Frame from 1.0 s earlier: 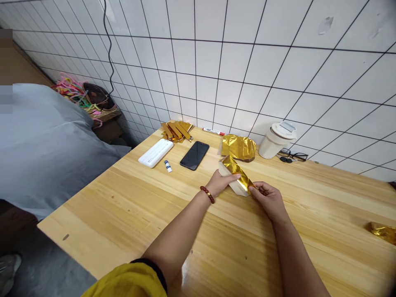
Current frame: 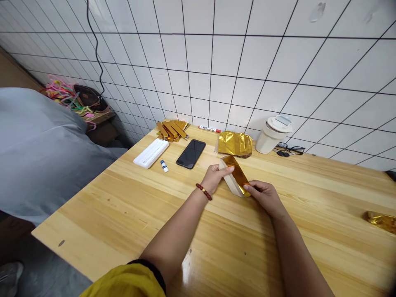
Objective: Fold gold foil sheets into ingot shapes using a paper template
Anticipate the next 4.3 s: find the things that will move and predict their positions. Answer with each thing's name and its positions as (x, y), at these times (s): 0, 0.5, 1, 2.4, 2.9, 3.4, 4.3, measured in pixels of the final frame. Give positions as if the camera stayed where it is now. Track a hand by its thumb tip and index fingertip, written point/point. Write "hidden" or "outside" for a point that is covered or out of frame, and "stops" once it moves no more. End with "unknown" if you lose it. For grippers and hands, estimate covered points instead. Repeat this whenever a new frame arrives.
left hand: (235, 169)/(233, 170) (239, 174)/(235, 170) (237, 171)/(232, 171) (236, 170)/(233, 169) (242, 176)/(237, 172) (231, 164)/(230, 163) (240, 173)/(235, 168)

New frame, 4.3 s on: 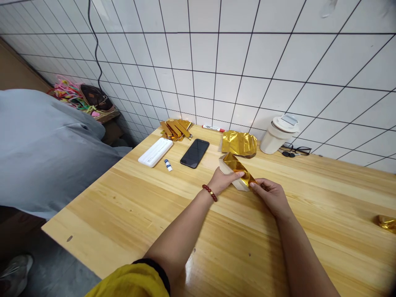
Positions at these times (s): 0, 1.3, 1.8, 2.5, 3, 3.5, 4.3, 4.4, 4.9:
gold foil paper sheet: (238, 172) (240, 171) (244, 179) (244, 183) (242, 177) (243, 177) (242, 200) (241, 198) (242, 173)
left hand: (245, 173)/(240, 167) (252, 188)/(249, 178) (250, 182)/(247, 178) (244, 173)/(242, 168) (240, 170)/(237, 164) (239, 167)/(241, 163) (253, 186)/(251, 187) (251, 180)/(249, 183) (235, 164)/(230, 164)
right hand: (250, 184)/(249, 185) (250, 186)/(250, 188) (250, 186)/(250, 189) (251, 186)/(251, 188) (252, 182)/(253, 186) (251, 184)/(253, 181) (251, 184)/(251, 184) (253, 183)/(252, 183) (244, 192)/(244, 181)

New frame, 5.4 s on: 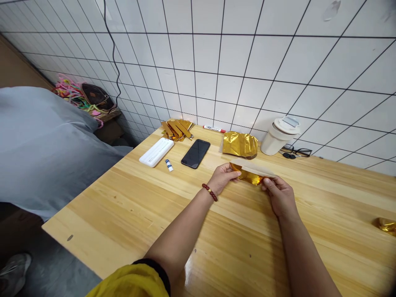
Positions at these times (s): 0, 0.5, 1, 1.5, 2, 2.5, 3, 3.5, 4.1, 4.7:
gold foil paper sheet: (251, 174) (248, 181) (248, 182) (249, 183) (248, 178) (244, 179) (243, 177) (246, 175) stops
left hand: (244, 174)/(241, 170) (244, 171)/(240, 173) (244, 175)/(240, 172) (245, 176)/(242, 170) (243, 173)/(240, 171) (248, 177)/(246, 177) (238, 164)/(240, 169) (238, 165)/(239, 167) (236, 167)/(235, 163) (237, 168)/(237, 165)
right hand: (263, 179)/(262, 177) (256, 182)/(257, 177) (259, 183)/(259, 180) (260, 181)/(260, 177) (257, 181)/(258, 177) (257, 182)/(254, 184) (257, 181)/(254, 186) (261, 179)/(258, 179) (257, 180)/(254, 178) (258, 179)/(254, 178)

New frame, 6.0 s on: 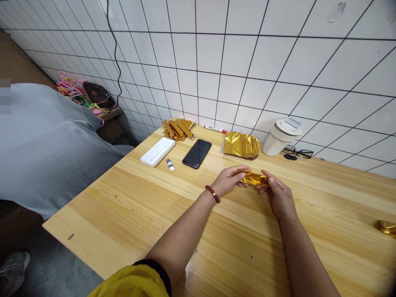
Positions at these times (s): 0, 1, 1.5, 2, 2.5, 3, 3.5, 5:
gold foil paper sheet: (254, 179) (251, 182) (252, 180) (252, 177) (245, 179) (250, 180) (251, 180) (256, 180)
left hand: (249, 174)/(251, 167) (251, 176)/(253, 174) (251, 183)/(251, 171) (250, 181)/(248, 166) (250, 180)/(248, 166) (254, 183)/(252, 166) (252, 177)/(253, 169) (251, 176)/(251, 174)
right hand: (268, 177)/(261, 171) (261, 181)/(254, 173) (263, 178)/(257, 171) (263, 179)/(259, 173) (255, 183)/(252, 178) (263, 178)/(255, 176) (262, 178)/(255, 174) (258, 180)/(258, 170)

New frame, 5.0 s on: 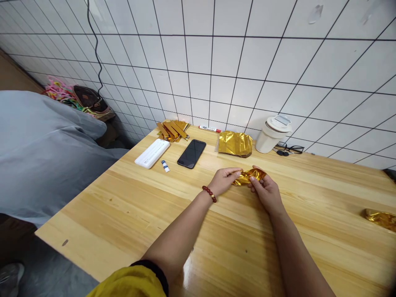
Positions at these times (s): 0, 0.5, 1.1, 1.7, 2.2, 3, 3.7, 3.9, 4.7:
gold foil paper sheet: (249, 177) (249, 172) (246, 176) (246, 174) (245, 176) (238, 170) (240, 171) (239, 172) (247, 170)
left hand: (243, 173)/(244, 171) (245, 175)/(244, 162) (244, 173)/(244, 165) (237, 165)/(239, 163) (238, 168)/(240, 164) (236, 172)/(235, 161) (235, 167)/(238, 161) (232, 164)/(236, 160) (242, 171)/(237, 173)
right hand: (250, 177)/(251, 167) (256, 175)/(254, 164) (256, 173)/(252, 169) (255, 173)/(249, 172) (251, 179)/(249, 172) (249, 179)/(249, 171) (249, 181)/(247, 174) (244, 186)/(251, 165) (257, 174)/(256, 182)

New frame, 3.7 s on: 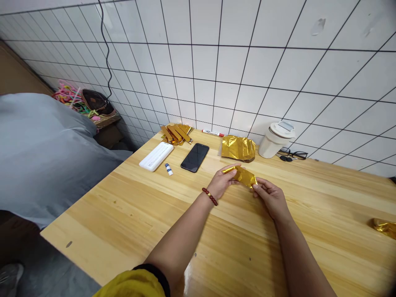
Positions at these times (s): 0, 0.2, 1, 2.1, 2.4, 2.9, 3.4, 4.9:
left hand: (240, 171)/(241, 165) (236, 168)/(240, 165) (246, 176)/(241, 178) (238, 174)/(241, 167) (245, 179)/(246, 169) (244, 176)/(242, 169) (238, 173)/(237, 165) (239, 169)/(237, 177)
right hand: (253, 186)/(251, 178) (248, 191)/(254, 170) (261, 179)/(260, 187) (261, 179)/(255, 175) (254, 182)/(251, 175) (255, 182)/(251, 177) (251, 182)/(248, 179) (258, 181)/(256, 185)

